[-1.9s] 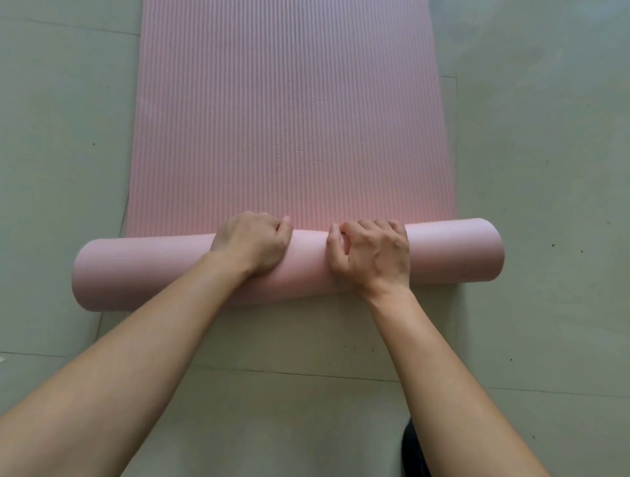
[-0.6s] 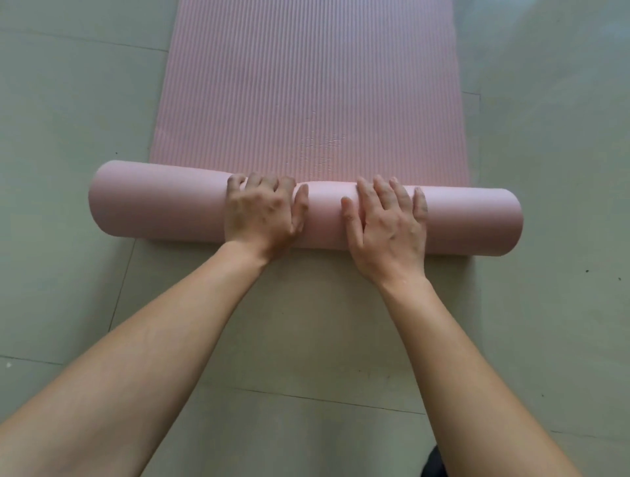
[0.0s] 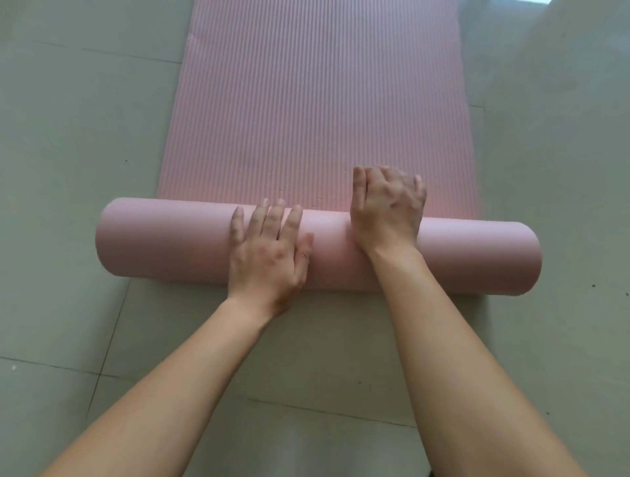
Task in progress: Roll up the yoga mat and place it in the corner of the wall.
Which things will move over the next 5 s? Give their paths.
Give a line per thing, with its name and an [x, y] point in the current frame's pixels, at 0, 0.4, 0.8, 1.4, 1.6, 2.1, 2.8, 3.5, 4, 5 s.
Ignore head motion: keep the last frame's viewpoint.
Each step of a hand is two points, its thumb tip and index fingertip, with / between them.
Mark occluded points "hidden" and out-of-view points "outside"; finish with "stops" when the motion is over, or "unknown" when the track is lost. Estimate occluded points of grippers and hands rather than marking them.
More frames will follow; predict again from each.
pink yoga mat: [323, 192] [326, 197] [316, 206] [315, 228] [314, 215] [312, 182] [309, 189] [307, 213] [316, 177] [312, 210]
left hand: [302, 237]/[290, 216] [309, 187]/[288, 204] [293, 237]/[282, 218] [295, 219]/[276, 233] [286, 217]/[275, 229] [294, 167]/[274, 181] [290, 215]/[278, 196] [290, 202]/[270, 213] [297, 162]/[280, 167] [309, 166]/[291, 187]
right hand: [363, 169]/[362, 183] [366, 241]/[385, 213] [355, 196]/[359, 208] [352, 252]/[359, 231] [349, 215]/[352, 217] [345, 185]/[357, 172] [354, 145]/[359, 170] [355, 237]/[363, 224] [377, 162]/[385, 158] [351, 172]/[367, 197]

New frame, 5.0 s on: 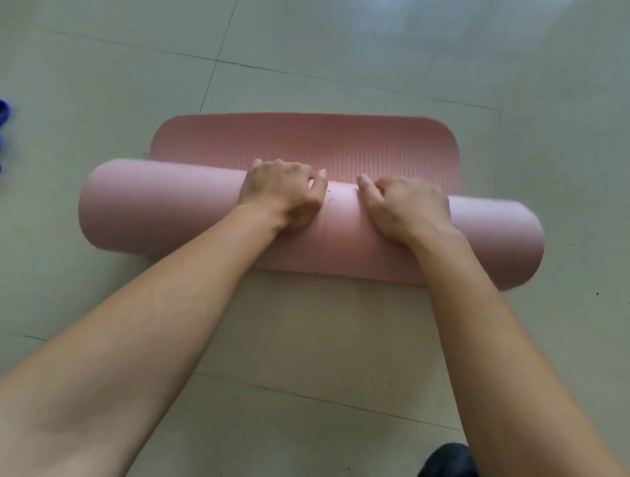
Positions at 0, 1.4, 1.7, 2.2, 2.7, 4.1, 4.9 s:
pink yoga mat: [325, 211] [335, 146] [339, 137] [436, 180] hidden hidden hidden
left hand: [324, 169]/[305, 188] [388, 157]/[370, 122] [399, 131]/[378, 104] [403, 153]/[373, 120] unknown
right hand: [365, 176]/[379, 200] [446, 154]/[483, 139] [496, 186]/[512, 223] outside unknown

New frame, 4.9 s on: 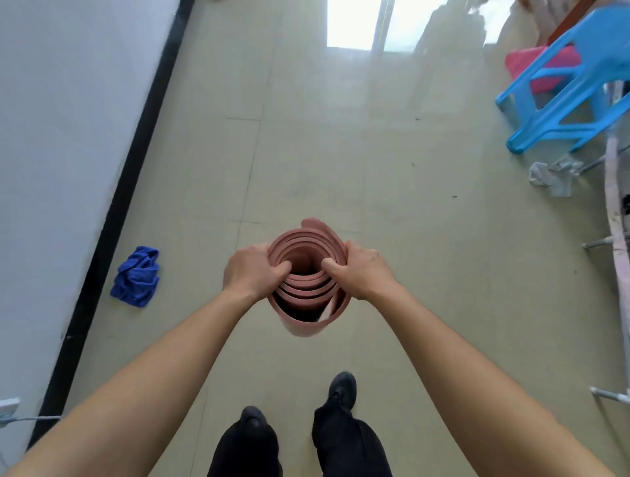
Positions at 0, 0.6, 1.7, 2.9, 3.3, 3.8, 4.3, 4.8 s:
pink yoga mat: [307, 275] outside outside outside outside outside outside outside
left hand: [288, 261]/[276, 266] outside outside outside outside outside outside outside
right hand: [327, 259]/[342, 263] outside outside outside outside outside outside outside

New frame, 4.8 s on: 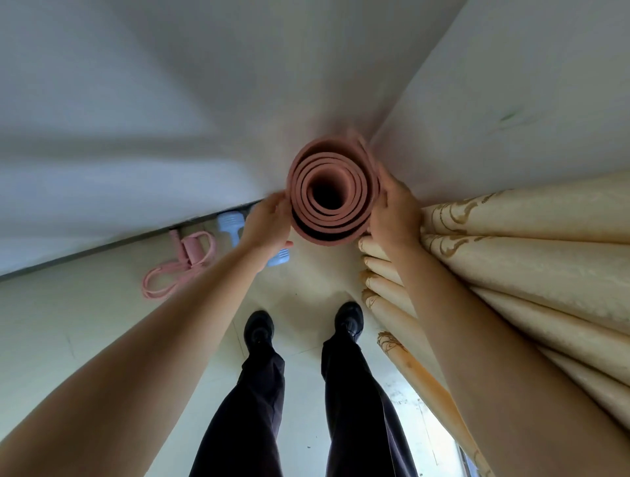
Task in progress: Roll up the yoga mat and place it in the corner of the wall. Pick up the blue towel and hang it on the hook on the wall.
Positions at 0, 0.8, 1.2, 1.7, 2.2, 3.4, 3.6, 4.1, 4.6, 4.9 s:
pink yoga mat: [332, 191] [311, 221] stops

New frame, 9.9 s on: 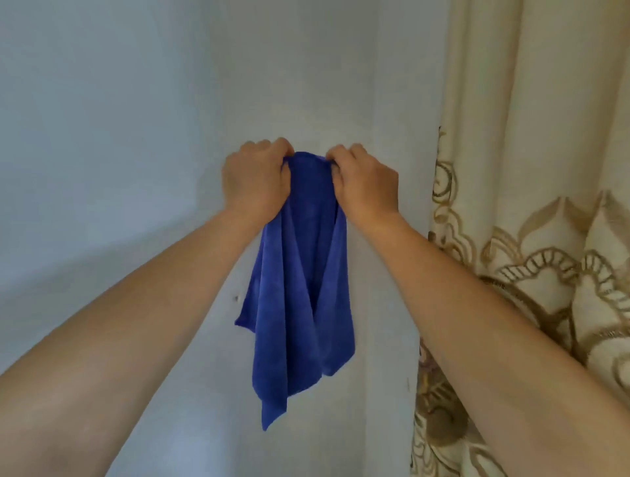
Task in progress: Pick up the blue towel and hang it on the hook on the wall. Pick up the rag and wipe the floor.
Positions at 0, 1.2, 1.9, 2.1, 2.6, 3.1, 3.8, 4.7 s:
blue towel: [300, 275] [261, 411] hidden hidden hidden hidden hidden hidden
left hand: [277, 155]/[283, 149] outside unknown
right hand: [341, 166]/[334, 161] outside unknown

